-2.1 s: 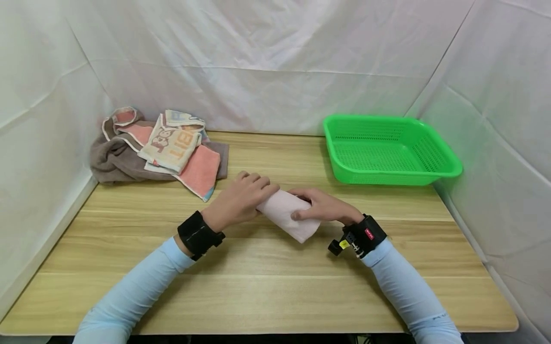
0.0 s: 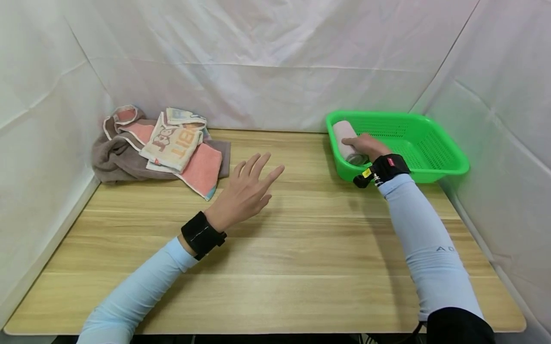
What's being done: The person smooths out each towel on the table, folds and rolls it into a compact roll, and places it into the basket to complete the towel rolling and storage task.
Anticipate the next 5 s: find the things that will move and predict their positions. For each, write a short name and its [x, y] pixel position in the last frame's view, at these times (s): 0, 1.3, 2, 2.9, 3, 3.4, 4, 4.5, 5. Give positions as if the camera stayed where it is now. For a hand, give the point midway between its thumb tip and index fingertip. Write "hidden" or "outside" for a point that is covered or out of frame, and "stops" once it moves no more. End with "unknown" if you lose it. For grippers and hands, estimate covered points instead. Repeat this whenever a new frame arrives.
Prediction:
striped RABBIT print towel: [174, 142] [174, 142] [174, 142] [177, 138] [179, 134] [183, 128] [259, 163] [276, 208] [263, 207]
left hand: [275, 182] [272, 188] [252, 171] [173, 158] [168, 150] [178, 122] [268, 179] [268, 230] [243, 207]
right hand: [346, 145] [336, 142] [292, 193] [294, 192] [294, 191] [293, 191] [294, 187] [293, 186] [309, 190]

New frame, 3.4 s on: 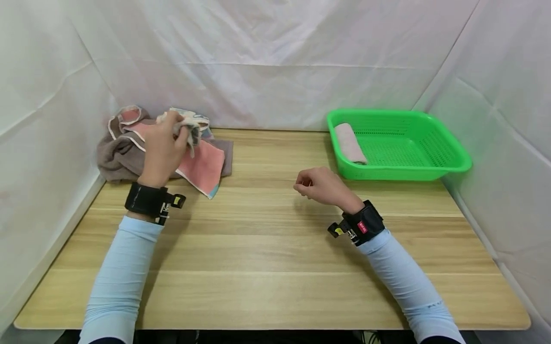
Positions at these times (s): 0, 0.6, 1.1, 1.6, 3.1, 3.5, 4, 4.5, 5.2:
striped RABBIT print towel: [187, 127] [261, 160] [278, 205] [266, 204] [290, 204] [292, 203] [294, 219] [293, 229] [299, 229]
left hand: [181, 121] [270, 177] [271, 227] [246, 204] [228, 175] [229, 197] [224, 248] [226, 220] [220, 221]
right hand: [296, 188] [297, 185] [295, 184] [311, 188] [378, 186] [327, 198] [327, 204] [329, 204] [352, 212]

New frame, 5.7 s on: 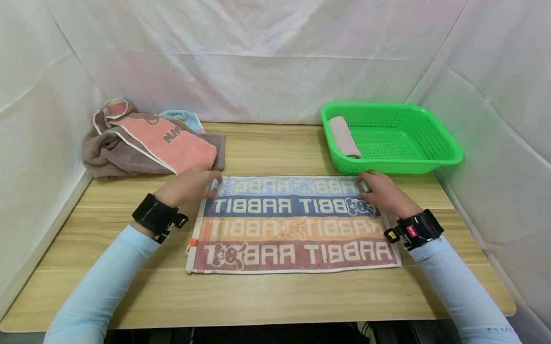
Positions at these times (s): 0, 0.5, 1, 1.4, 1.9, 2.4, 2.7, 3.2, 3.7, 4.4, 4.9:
striped RABBIT print towel: [294, 224] [294, 229] [293, 203] [291, 196] [291, 201] [292, 202] [291, 202] [293, 204] [332, 199] [343, 198] [293, 199]
left hand: [218, 192] [221, 187] [211, 158] [201, 176] [198, 214] [206, 218] [212, 207] [214, 208] [251, 205] [265, 206] [266, 207]
right hand: [358, 191] [362, 194] [378, 165] [384, 178] [377, 222] [370, 223] [370, 190] [376, 191] [423, 179] [393, 139] [286, 160]

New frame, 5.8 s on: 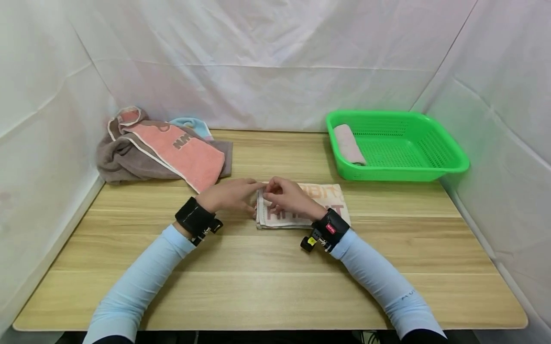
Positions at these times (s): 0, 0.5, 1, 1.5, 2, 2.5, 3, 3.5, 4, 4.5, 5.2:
striped RABBIT print towel: [305, 206] [299, 206] [296, 202] [289, 186] [287, 175] stops
left hand: [262, 200] [261, 203] [260, 199] [261, 192] [275, 202] [271, 201] [270, 199] [273, 193] [273, 195] [272, 194] [277, 193]
right hand: [265, 195] [299, 193] [302, 209] [289, 188] [285, 173] [290, 192] [293, 204] [293, 197] [294, 194] [300, 199] [296, 192]

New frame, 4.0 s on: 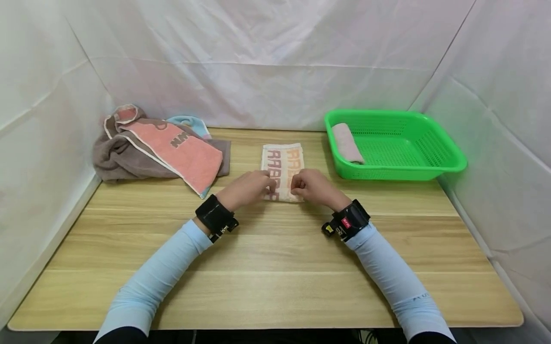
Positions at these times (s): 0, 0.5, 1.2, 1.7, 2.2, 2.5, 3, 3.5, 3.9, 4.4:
striped RABBIT print towel: [282, 173] [283, 173] [282, 176] [280, 175] [284, 179] [283, 180] [280, 180] [284, 181] [284, 185] [283, 188]

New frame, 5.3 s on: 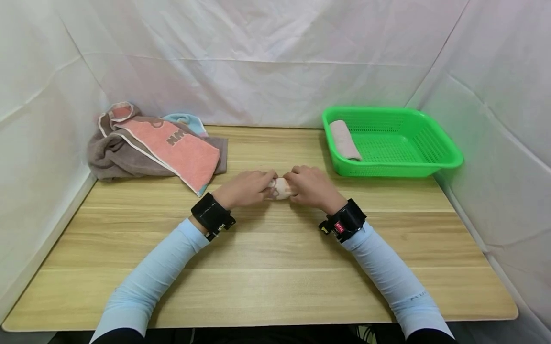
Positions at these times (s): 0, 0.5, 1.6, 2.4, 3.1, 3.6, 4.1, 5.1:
striped RABBIT print towel: [281, 188] [283, 193] [292, 191] [371, 130] [359, 141] stops
left hand: [275, 188] [273, 189] [285, 173] [284, 166] [284, 169] [283, 173] [279, 174] [207, 162]
right hand: [288, 190] [285, 189] [285, 187] [371, 134] [365, 153] [366, 152] [356, 137] [298, 170]

